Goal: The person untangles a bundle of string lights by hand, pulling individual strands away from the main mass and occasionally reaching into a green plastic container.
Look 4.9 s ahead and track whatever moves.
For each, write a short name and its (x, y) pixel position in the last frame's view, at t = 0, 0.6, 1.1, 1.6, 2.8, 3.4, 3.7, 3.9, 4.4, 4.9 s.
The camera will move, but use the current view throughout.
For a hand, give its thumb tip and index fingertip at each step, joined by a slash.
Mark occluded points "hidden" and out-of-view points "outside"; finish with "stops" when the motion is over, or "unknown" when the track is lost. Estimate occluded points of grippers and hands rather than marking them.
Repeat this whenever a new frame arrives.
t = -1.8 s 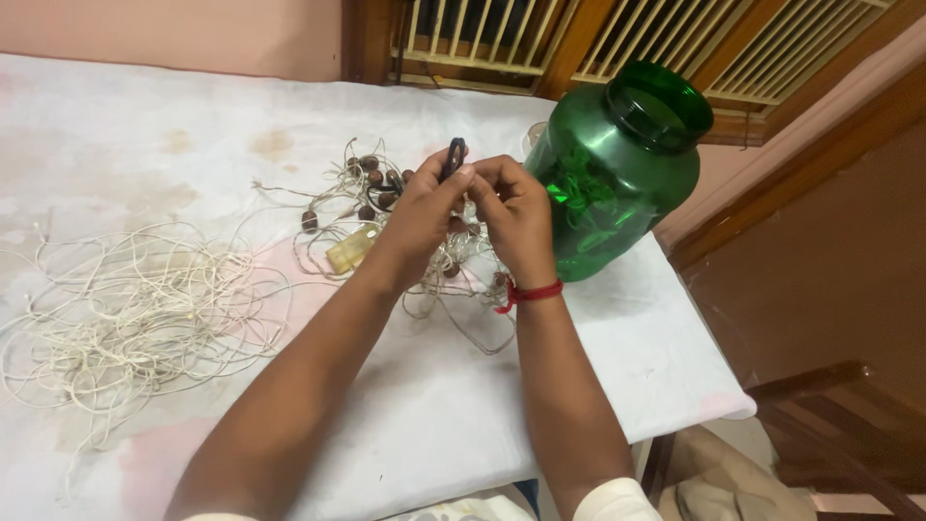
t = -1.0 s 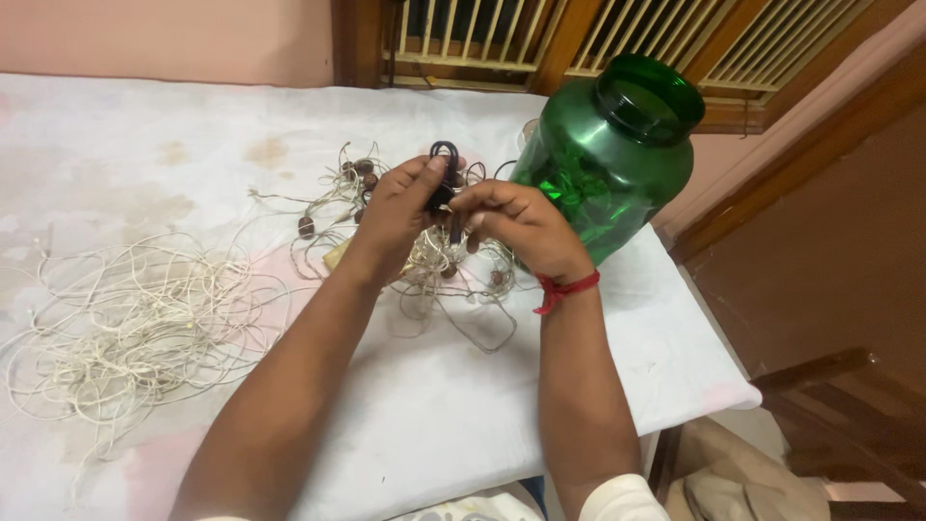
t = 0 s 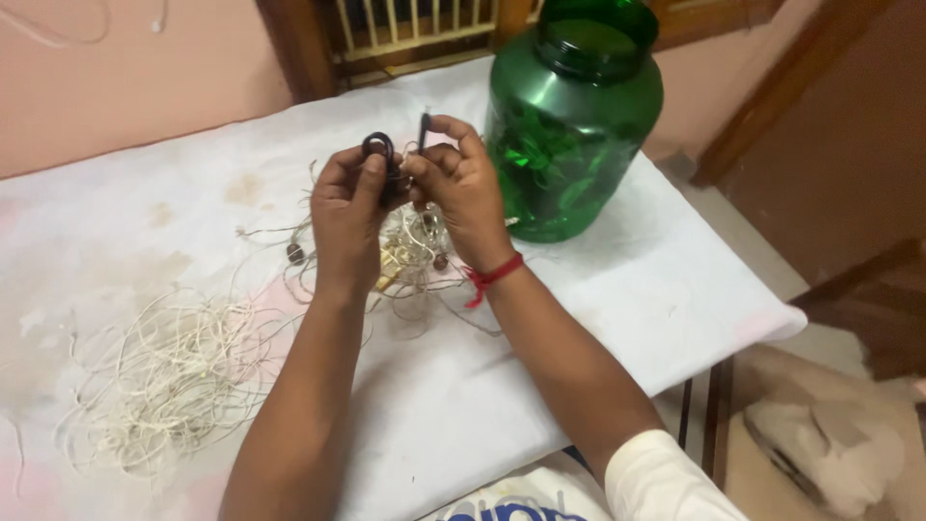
coiled black USB cable: (383, 164) (400, 161) (402, 175) (404, 175) (388, 184) outside hidden hidden hidden hidden
left hand: (374, 159)/(380, 151) (398, 166)/(390, 138) (391, 165)/(403, 141) (383, 161)/(404, 140) (363, 149)/(376, 127) (408, 161)/(421, 143) (441, 204)/(451, 188) (450, 360)/(452, 353) (433, 456)/(425, 449) (420, 470)/(422, 462)
right hand: (412, 164)/(418, 137) (420, 178)/(426, 176) (421, 159)/(412, 143) (436, 152)/(424, 150) (407, 160)/(395, 150) outside (570, 65)/(577, 58) (520, 250)/(521, 243) (498, 337)/(503, 326) (409, 300)/(394, 239)

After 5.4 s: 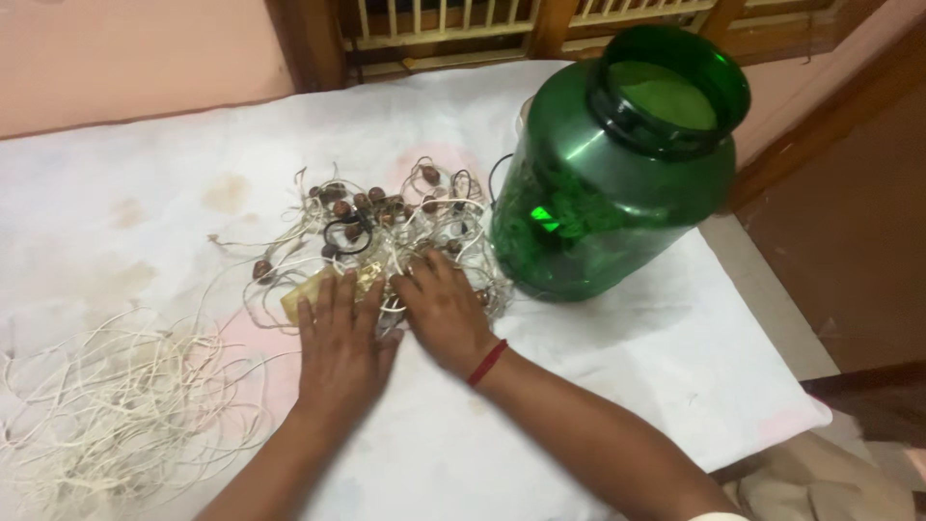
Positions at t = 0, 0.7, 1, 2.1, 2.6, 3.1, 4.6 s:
short black cable: (347, 233) (347, 233) (347, 233) (310, 260) (321, 258) (304, 278) (320, 278)
tangled string lights with brown beads and battery boxes: (391, 246) (387, 242) (387, 242) (378, 241) (368, 252) (373, 270) (373, 337)
white USB cable: (437, 213) (437, 213) (437, 213) (441, 165) (414, 187) (393, 248) (358, 349)
left hand: (397, 332)/(376, 276) (399, 329)/(378, 275) (397, 330)/(378, 276) (332, 307)/(305, 273) (273, 297)/(257, 258) (255, 283)/(253, 251) (374, 346)/(364, 328)
right hand: (408, 300)/(396, 275) (413, 303)/(392, 271) (411, 300)/(393, 268) (439, 180)/(439, 183) (435, 211)/(420, 184) (438, 238)/(431, 222) (391, 398)/(365, 381)

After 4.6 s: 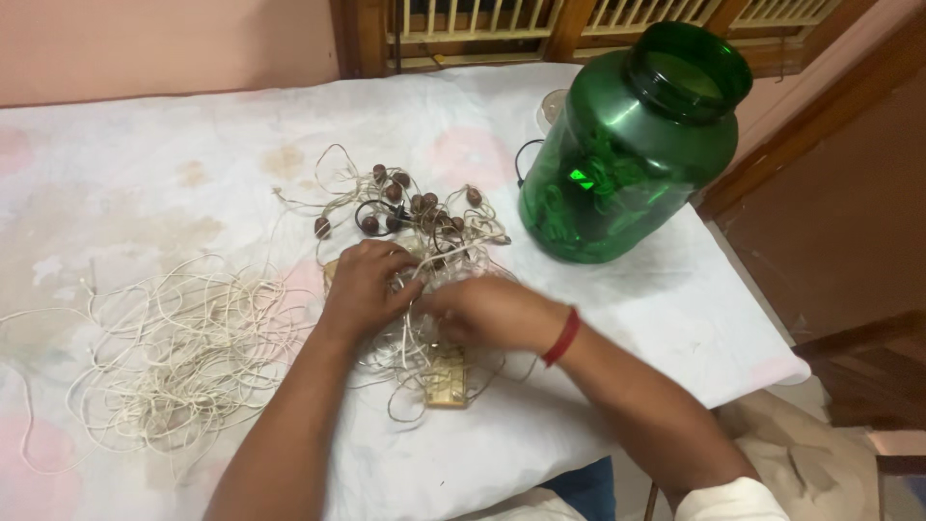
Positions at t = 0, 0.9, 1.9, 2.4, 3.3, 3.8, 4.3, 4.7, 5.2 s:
short black cable: (380, 219) (456, 150) (435, 206) (419, 189) (399, 248) (430, 267) (431, 245) (425, 247) (422, 253)
left hand: (426, 279)/(416, 265) (406, 262)/(399, 264) (415, 248)/(427, 255) (395, 238)/(401, 229) (394, 234)/(386, 210) (423, 258)/(438, 254) (413, 249)/(424, 244) (401, 243)/(414, 236) (429, 259)/(417, 244)
right hand: (445, 318)/(423, 303) (459, 131)/(459, 130) (484, 163)/(472, 163) (468, 207)/(470, 205) (432, 272)/(420, 254) (435, 254)/(432, 241) (444, 244)/(437, 231) (441, 240)/(430, 212) (436, 252)/(429, 224)

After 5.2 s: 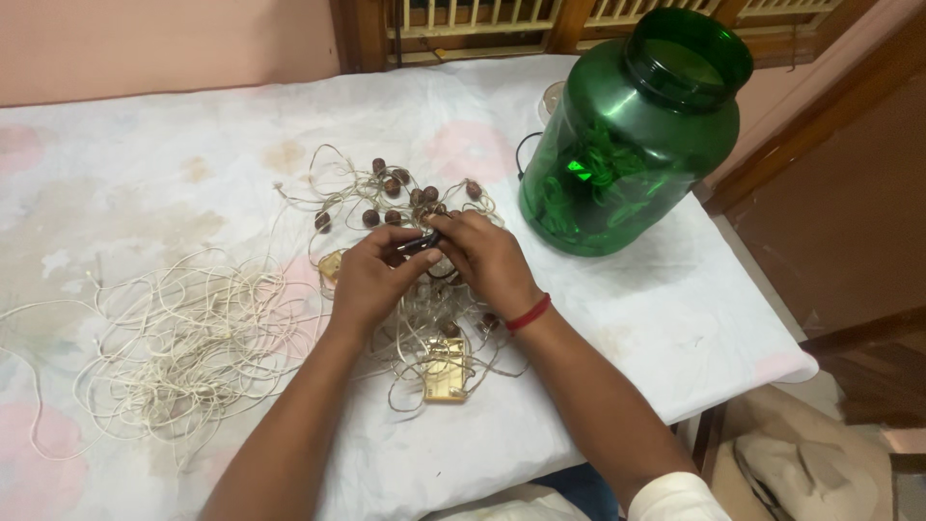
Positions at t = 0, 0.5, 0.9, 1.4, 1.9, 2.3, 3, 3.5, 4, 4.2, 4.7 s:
short black cable: (424, 246) (429, 249) (428, 253) (425, 250) (425, 249) (424, 233) (641, 56) hidden hidden hidden hidden
left hand: (432, 253)/(420, 238) (422, 243)/(417, 235) (414, 239)/(415, 233) (433, 259)/(431, 240) (420, 245)/(424, 243) (429, 248)/(423, 221) (403, 234)/(401, 207) (410, 241)/(407, 215) (412, 242)/(411, 219) stops
right hand: (438, 246)/(431, 218) (440, 253)/(422, 210) (439, 252)/(425, 228) (449, 246)/(445, 237) (441, 257)/(438, 237) (446, 239)/(442, 226) (664, 66)/(675, 43) (671, 46)/(671, 24) (659, 81)/(653, 90) (664, 82)/(652, 85) (653, 97)/(645, 99)

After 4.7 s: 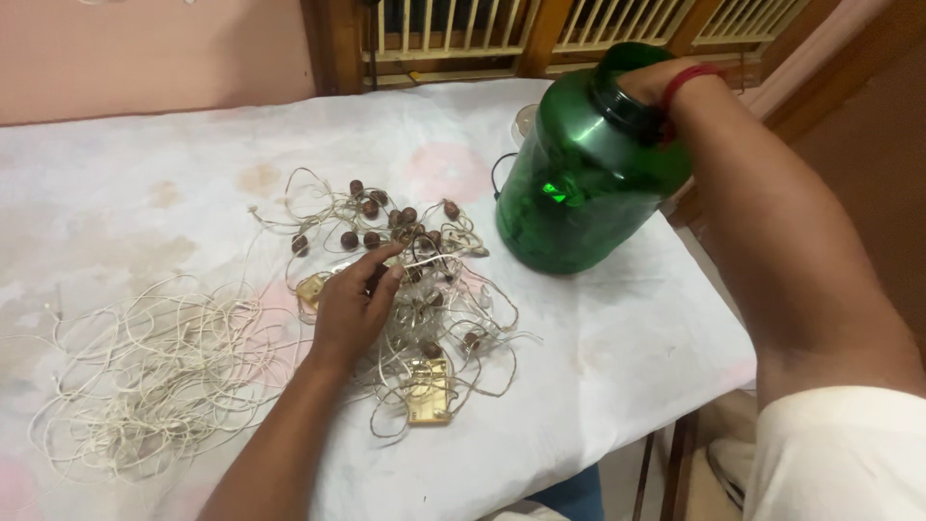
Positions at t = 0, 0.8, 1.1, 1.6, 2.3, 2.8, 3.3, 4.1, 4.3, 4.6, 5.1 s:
white USB cable: (420, 262) (420, 262) (420, 262) (420, 262) (452, 255) (450, 246) (439, 236) (426, 234) (421, 238) (422, 246) (446, 248)
left hand: (400, 271)/(398, 247) (390, 269)/(390, 255) (393, 305)/(393, 286) (342, 258)/(350, 248) (452, 248)/(452, 225) (437, 250)/(445, 220) (371, 208)/(378, 201) (339, 176)/(322, 202) (335, 174)/(333, 211) (356, 178)/(372, 207) (429, 225)/(446, 241)
right hand: (617, 127)/(610, 128) (484, 293)/(487, 273) (463, 334)/(458, 317) (500, 289)/(493, 273) (461, 249)/(450, 243) (475, 251)/(472, 240) (533, 215)/(522, 214) (536, 225)/(537, 208) (532, 229)/(531, 218) (511, 233)/(512, 210) (477, 256)/(484, 209)

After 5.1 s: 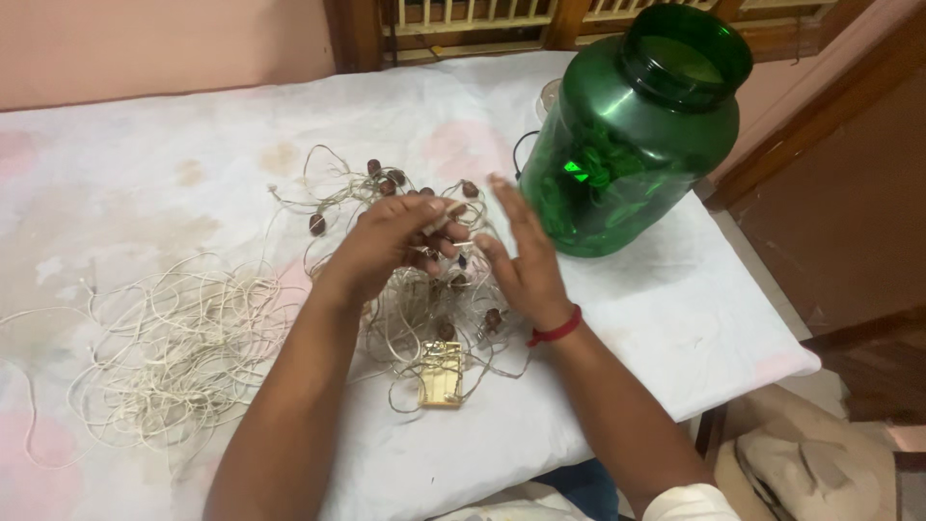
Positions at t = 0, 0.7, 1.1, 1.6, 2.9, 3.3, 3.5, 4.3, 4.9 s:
white USB cable: (454, 226) (396, 171) (416, 172) (426, 208) (443, 168) (442, 179) (469, 207) (406, 191) (429, 248)
left hand: (437, 202)/(456, 219) (291, 141)/(318, 137) (306, 147)/(330, 140) (324, 157)/(348, 152) (357, 170)/(378, 171) (364, 169)/(384, 170) (412, 206)/(424, 216) (335, 147)/(344, 126) (436, 200)/(433, 182)
right hand: (487, 235)/(494, 184) (487, 236)/(480, 251) (533, 237)/(521, 202) (530, 238)/(504, 229) (509, 223)/(489, 226) (518, 215)/(491, 211) (513, 214)/(500, 191) (468, 259)/(454, 235) (458, 294)/(441, 275)

